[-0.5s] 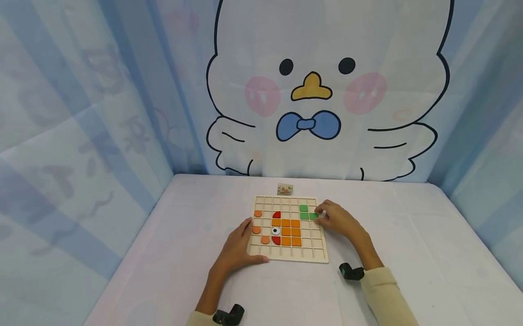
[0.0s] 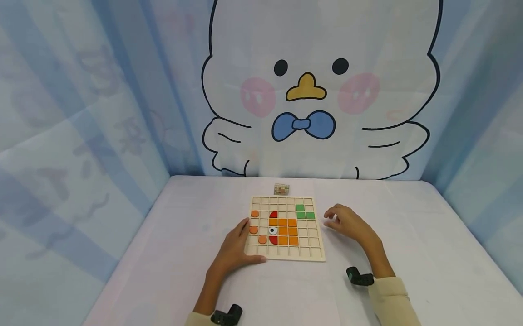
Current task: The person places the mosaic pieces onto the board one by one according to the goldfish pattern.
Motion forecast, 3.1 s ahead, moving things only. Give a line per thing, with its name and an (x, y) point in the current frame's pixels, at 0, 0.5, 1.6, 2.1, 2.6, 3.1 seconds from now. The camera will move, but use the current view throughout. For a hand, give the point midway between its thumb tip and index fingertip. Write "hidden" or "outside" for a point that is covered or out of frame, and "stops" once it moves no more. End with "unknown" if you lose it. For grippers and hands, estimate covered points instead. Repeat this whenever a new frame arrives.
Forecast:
red mosaic piece: hidden (355, 233) (344, 237) (336, 235) (311, 238) (303, 239)
right hand: (326, 220) (350, 235) (340, 239) (333, 237) (308, 240) (299, 241)

